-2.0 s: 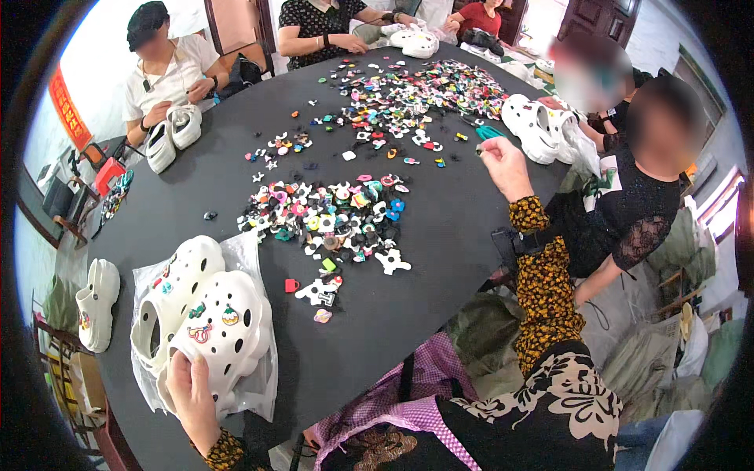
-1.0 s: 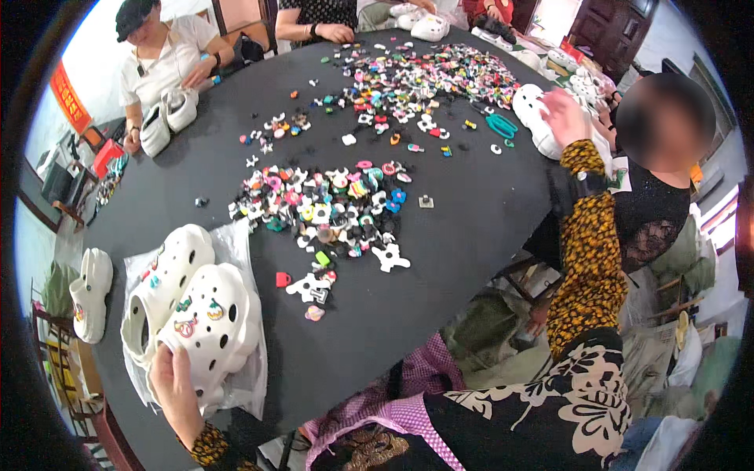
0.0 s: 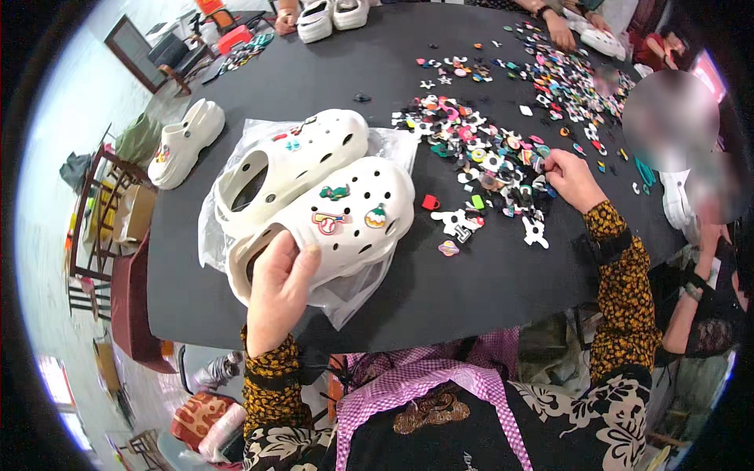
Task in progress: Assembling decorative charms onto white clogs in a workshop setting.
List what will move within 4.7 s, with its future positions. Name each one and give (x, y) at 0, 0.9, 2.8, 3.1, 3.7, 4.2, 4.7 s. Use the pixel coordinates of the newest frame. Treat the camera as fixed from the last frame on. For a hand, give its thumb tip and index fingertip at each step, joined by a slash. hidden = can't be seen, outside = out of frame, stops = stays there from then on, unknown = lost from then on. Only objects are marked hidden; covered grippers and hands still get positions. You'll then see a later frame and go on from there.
small pink charm: hidden hidden hidden hidden (463, 133) (463, 155) (430, 168)
left hand: (314, 246)/(316, 238) (302, 252)/(304, 242) (301, 252)/(287, 233) (296, 239)/(289, 244) (308, 224)/(300, 239) (310, 226)/(306, 226) (318, 239)/(313, 242)
right hand: (552, 171)/(553, 168) (550, 171)/(551, 166) (665, 295)/(674, 294) (681, 177)/(687, 170) (467, 157)/(462, 152) (467, 148)/(460, 149) (433, 160)/(418, 162)

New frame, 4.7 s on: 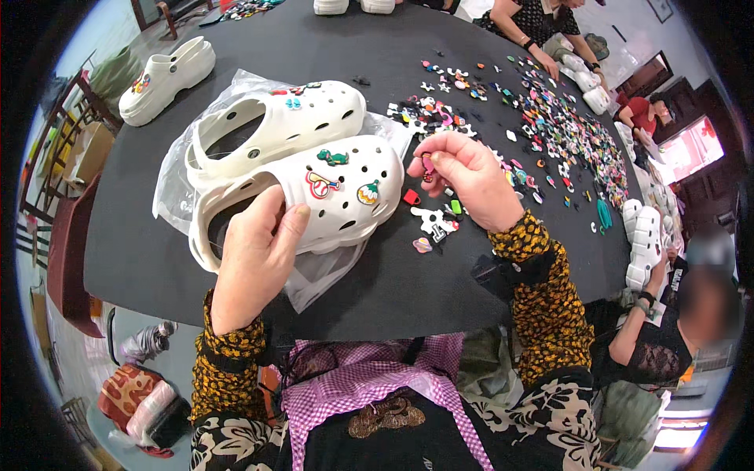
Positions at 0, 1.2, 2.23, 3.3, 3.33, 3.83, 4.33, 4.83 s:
small pink charm: (428, 164) (380, 179) (365, 167) (351, 160) (353, 160) (342, 165) hidden hidden
left hand: (302, 209)/(292, 212) (306, 209)/(299, 206) (309, 212)/(297, 211) (303, 199)/(287, 204) (303, 198)/(287, 204) (308, 200)/(292, 207) (299, 194)/(281, 207) (271, 185)/(258, 197)
right hand: (433, 158)/(417, 156) (386, 195)/(377, 162) (386, 173)/(379, 160) (381, 186)/(363, 165) (381, 186)/(363, 166) (369, 191)/(350, 175) (360, 171)/(364, 165) (329, 159)/(335, 152)

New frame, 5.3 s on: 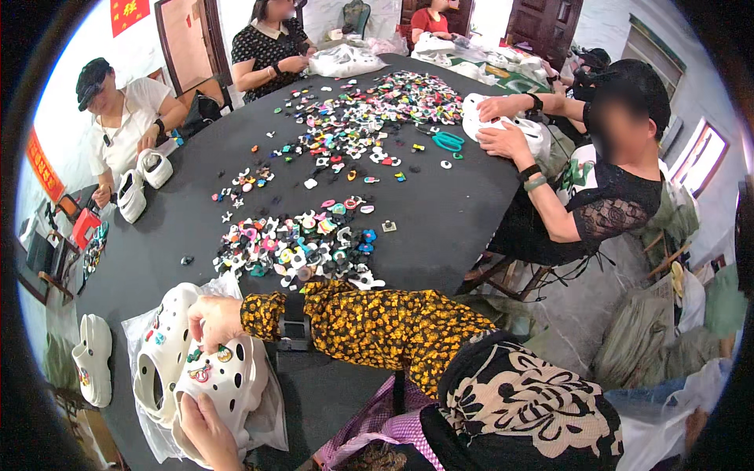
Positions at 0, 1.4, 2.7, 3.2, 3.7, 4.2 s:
round pink charm: hidden hidden hidden hidden (229, 254) (194, 278)
left hand: (197, 397)/(198, 404) (204, 395)/(202, 404) (173, 361)/(174, 368) (184, 360)/(185, 360) stops
right hand: (212, 355)/(203, 341) (218, 339)/(215, 331) (259, 254)/(251, 254) (237, 252)/(232, 254) (230, 251)/(223, 250) (192, 273)/(185, 270)

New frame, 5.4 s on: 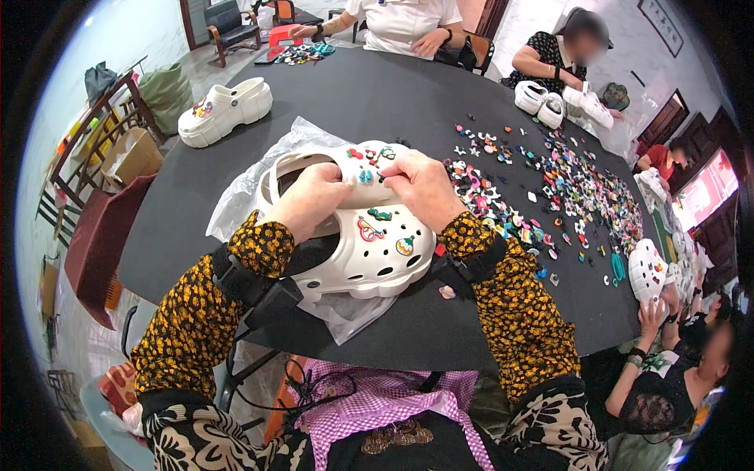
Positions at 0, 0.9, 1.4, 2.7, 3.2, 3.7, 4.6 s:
white clog with dinosaur and baseball charms: (368, 247) (368, 247) (368, 247) (254, 266) (434, 246) (520, 265) (623, 305)
white clog with cherry and flip-flop charms: (351, 172) (352, 177) (351, 178) (272, 176) (468, 160) (563, 220) (571, 227)
clear plastic bag: (342, 309) (342, 309) (342, 309) (342, 309) (334, 260) (472, 246) (659, 296)
round pink charm: (384, 175) (375, 182) (372, 187) hidden (500, 169) (581, 231) (602, 244)
left hand: (354, 187)/(360, 183) (354, 190)/(358, 192) (355, 196)/(360, 199) (212, 192)/(213, 181) (252, 203)/(250, 198) (269, 138)/(275, 126) (555, 233)/(567, 181)
right hand: (391, 178)/(387, 173) (398, 202)/(377, 186) (385, 199)/(378, 198) (286, 203)/(292, 198) (427, 184)/(428, 176) (547, 234)/(545, 230) (564, 254)/(572, 224)

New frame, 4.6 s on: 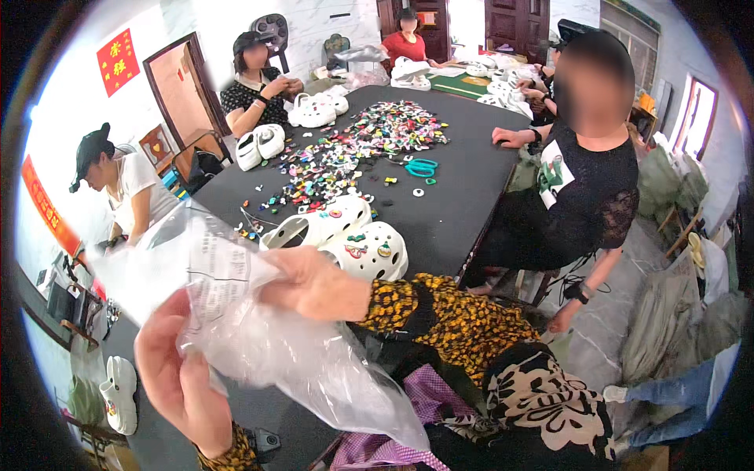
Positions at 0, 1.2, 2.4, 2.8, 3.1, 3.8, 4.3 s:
clear plastic bag: (242, 309) (181, 298) (275, 273) (270, 265) (273, 267) (279, 268) (310, 283)
left hand: (183, 356)/(160, 313) (173, 296)/(147, 274) (310, 287)/(306, 288) (308, 313)/(304, 285) (342, 316)/(310, 277) (343, 284)/(326, 266) (299, 294)/(295, 264)
right hand: (255, 310)/(232, 289) (327, 251)/(320, 237) (329, 300)/(319, 285) (324, 301)/(313, 288) (343, 266)/(332, 256) (539, 209)/(545, 198) (470, 174)/(474, 154)

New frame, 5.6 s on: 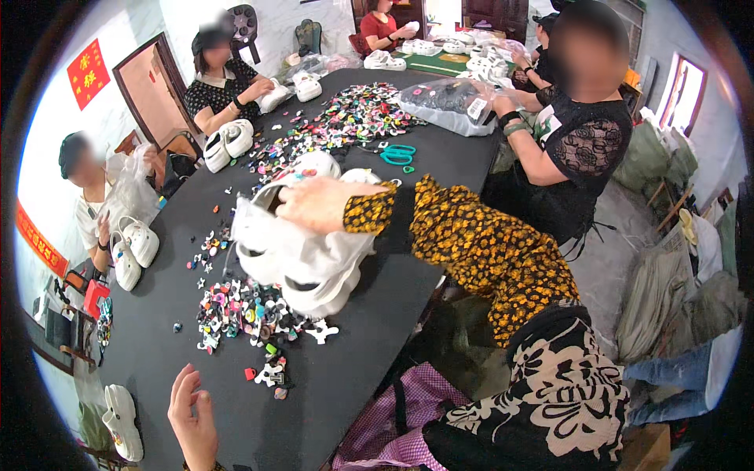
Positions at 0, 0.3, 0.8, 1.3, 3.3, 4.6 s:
white clog with dinosaur and baseball charms: (332, 257) (381, 190) (379, 175) stops
white clog with cherry and flip-flop charms: (289, 194) (328, 157) stops
clear plastic bag: (289, 245) (345, 191) (368, 178) stops
left hand: (200, 395)/(193, 373) (193, 400)/(185, 374) (136, 402)/(113, 352) (85, 415)/(73, 332) (346, 417)/(330, 383) (358, 423)/(333, 388)
right hand: (297, 221)/(293, 215) (347, 171)/(343, 167) (360, 248)/(334, 237) (383, 293)/(371, 287) (482, 402)/(485, 398) (499, 378)/(492, 380)

